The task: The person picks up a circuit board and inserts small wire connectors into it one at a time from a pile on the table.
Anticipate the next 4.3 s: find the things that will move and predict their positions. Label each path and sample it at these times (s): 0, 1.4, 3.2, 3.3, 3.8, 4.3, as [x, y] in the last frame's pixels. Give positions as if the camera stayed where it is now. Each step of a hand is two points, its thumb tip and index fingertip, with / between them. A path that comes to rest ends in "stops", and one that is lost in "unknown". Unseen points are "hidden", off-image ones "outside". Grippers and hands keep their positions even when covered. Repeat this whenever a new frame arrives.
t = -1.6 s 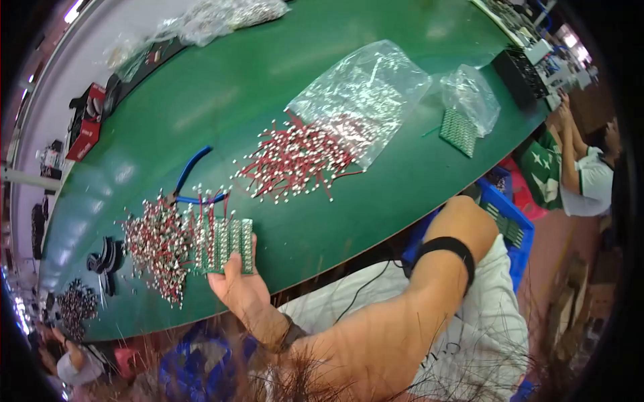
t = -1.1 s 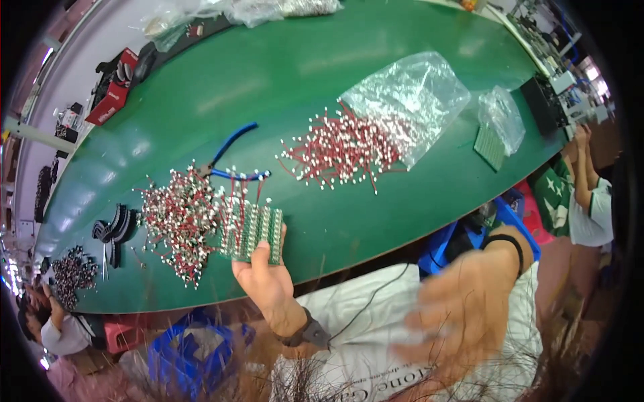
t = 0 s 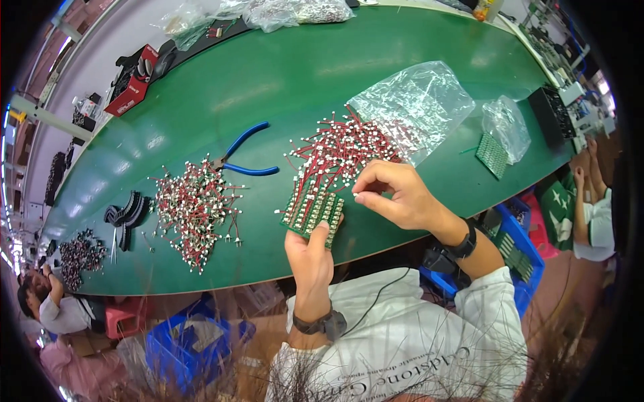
green circuit board: [313, 214] [320, 209] [292, 215] [271, 222] [293, 212] [310, 208]
red wire with white connectors: [349, 190] [338, 202] hidden hidden hidden hidden
left hand: [325, 221]/[315, 200] [340, 224]/[332, 205] [306, 225]/[296, 206] [283, 232]/[272, 209] [301, 226]/[286, 202] [323, 221]/[312, 197]
right hand: [362, 198]/[362, 192] [343, 210]/[343, 204] [358, 260]/[367, 253] [346, 357]/[326, 344] [401, 220]/[387, 214] [358, 184]/[359, 178]

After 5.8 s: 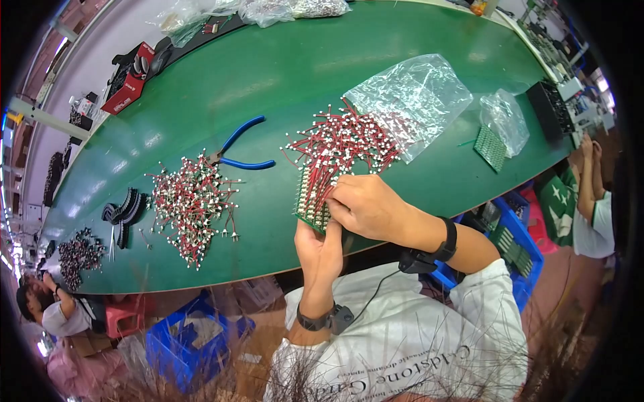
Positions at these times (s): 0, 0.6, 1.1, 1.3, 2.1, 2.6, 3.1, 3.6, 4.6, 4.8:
green circuit board: [313, 199] [317, 201] [297, 209] [303, 202] [297, 207] [246, 224] [247, 210] [267, 192] [281, 196] [282, 196]
red wire with white connectors: [328, 191] [334, 194] [312, 205] [313, 201] [320, 205] hidden hidden hidden hidden hidden
red wire with white connectors: hidden hidden hidden hidden hidden [283, 151] [279, 160] [282, 182] [300, 188] [301, 190]
left hand: [337, 214]/[324, 194] [335, 217]/[329, 201] [320, 227]/[311, 209] [323, 224]/[312, 204] [319, 226]/[311, 208] [260, 234]/[248, 217] [262, 217]/[250, 201] [289, 205]/[281, 190] [304, 206]/[297, 191] [302, 210]/[297, 196]
right hand: [334, 205]/[334, 200] [334, 204]/[334, 198] [313, 211]/[316, 207] [320, 207]/[323, 201] [318, 213]/[313, 204] [289, 153]/[291, 148] [291, 163]/[285, 158] [288, 204]/[283, 199] [301, 201]/[302, 193] [303, 205]/[301, 196]

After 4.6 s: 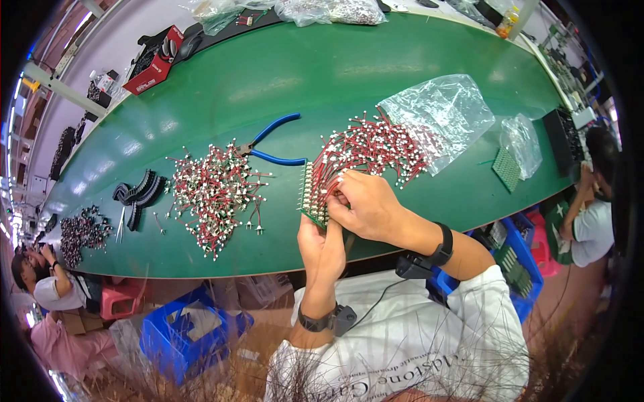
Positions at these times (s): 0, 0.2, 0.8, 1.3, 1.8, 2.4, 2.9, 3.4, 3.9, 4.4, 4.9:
green circuit board: [314, 194] [314, 194] [255, 220] [272, 210] [286, 190] [286, 193] [292, 190] [304, 189] [299, 196] [264, 207] [273, 202]
red wire with white connectors: hidden hidden hidden [322, 143] [325, 154] [311, 185] [310, 193] [321, 188] [310, 193] hidden hidden
red wire with white connectors: hidden hidden hidden hidden hidden hidden hidden hidden hidden [332, 195] [291, 183]
left hand: [336, 206]/[330, 190] [333, 209]/[328, 195] [274, 229]/[261, 214] [289, 221]/[276, 205] [304, 203]/[291, 186] [303, 207]/[292, 192] [312, 200]/[301, 188] [324, 199]/[315, 187] [319, 209]/[310, 193] [282, 216]/[271, 201] [291, 212]/[279, 198]
right hand: [333, 200]/[335, 193] [334, 204]/[334, 195] [329, 178]/[322, 169] [332, 144]/[329, 136] [334, 154]/[328, 150] [326, 185]/[326, 181] [318, 202]/[315, 195] [322, 201]/[323, 193] [312, 206]/[316, 199] [342, 206]/[340, 201] [311, 185]/[303, 180]

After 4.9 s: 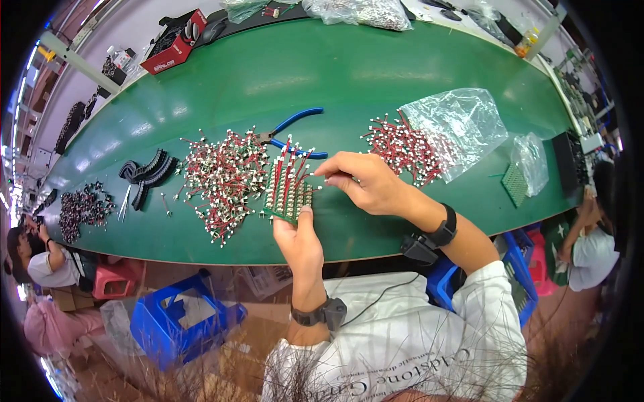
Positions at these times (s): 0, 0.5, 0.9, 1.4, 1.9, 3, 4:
green circuit board: [289, 193] [304, 186] [315, 186] [316, 187] [312, 188] [294, 194] [306, 192]
red wire with white connectors: [312, 175] [323, 194] [328, 195] [333, 195] [326, 196] hidden hidden
red wire with white connectors: hidden hidden hidden hidden hidden [337, 212] [317, 207]
left hand: [306, 205]/[296, 190] [324, 196]/[314, 186] [338, 197]/[325, 184] [334, 202]/[327, 189] [327, 206]/[319, 189] [312, 205]/[298, 192] [327, 208]/[312, 193]
right hand: [332, 180]/[324, 174] [331, 199]/[329, 193] [335, 203]/[337, 194] [335, 204]/[338, 196] [329, 203]/[331, 196] [343, 214]/[340, 206] [322, 217]/[324, 209]

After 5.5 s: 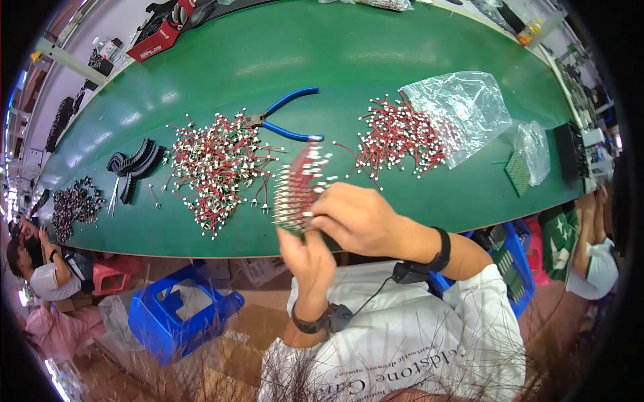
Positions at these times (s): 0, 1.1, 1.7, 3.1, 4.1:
green circuit board: [294, 199] [288, 183] [302, 178] [293, 185] [296, 188]
red wire with white connectors: hidden [327, 184] [319, 195] [318, 193] [315, 205]
left hand: [305, 218]/[293, 200] [306, 196]/[288, 181] [332, 193]/[302, 172] [323, 203]/[282, 181] [324, 206]/[294, 183]
right hand: [323, 217]/[321, 210] [338, 191]/[335, 182] [327, 207]/[326, 198] [314, 218]/[317, 213] [320, 220]/[321, 215]

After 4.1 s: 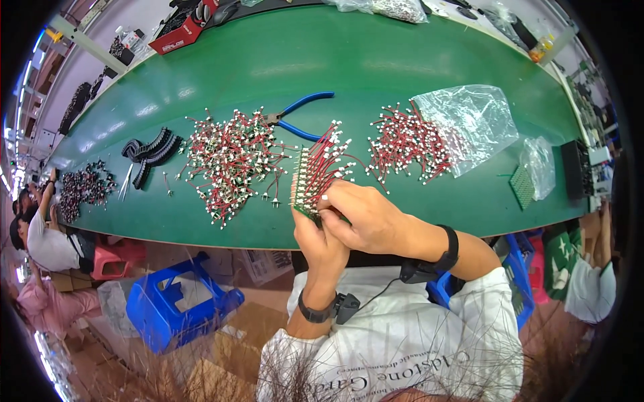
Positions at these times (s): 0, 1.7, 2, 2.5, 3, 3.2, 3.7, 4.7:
green circuit board: [307, 184] [293, 202] [300, 199] [315, 200] [324, 180] [330, 175] [340, 174] [345, 172]
red wire with white connectors: [355, 159] [355, 159] [352, 162] [359, 136] [362, 158] [367, 159] [370, 159] [375, 165]
left hand: [332, 203]/[305, 180] [293, 212]/[286, 186] [295, 212]/[288, 184] [320, 201]/[317, 179] [327, 180]/[323, 161] [340, 180]/[321, 154] [355, 184]/[337, 155] [358, 193]/[338, 166]
right hand: [327, 216]/[329, 210] [384, 169]/[376, 161] [372, 168]/[371, 164] [377, 153]/[378, 147] [380, 154]/[379, 151] [379, 165]/[379, 161] [372, 166]/[377, 163] [371, 177]/[371, 164]

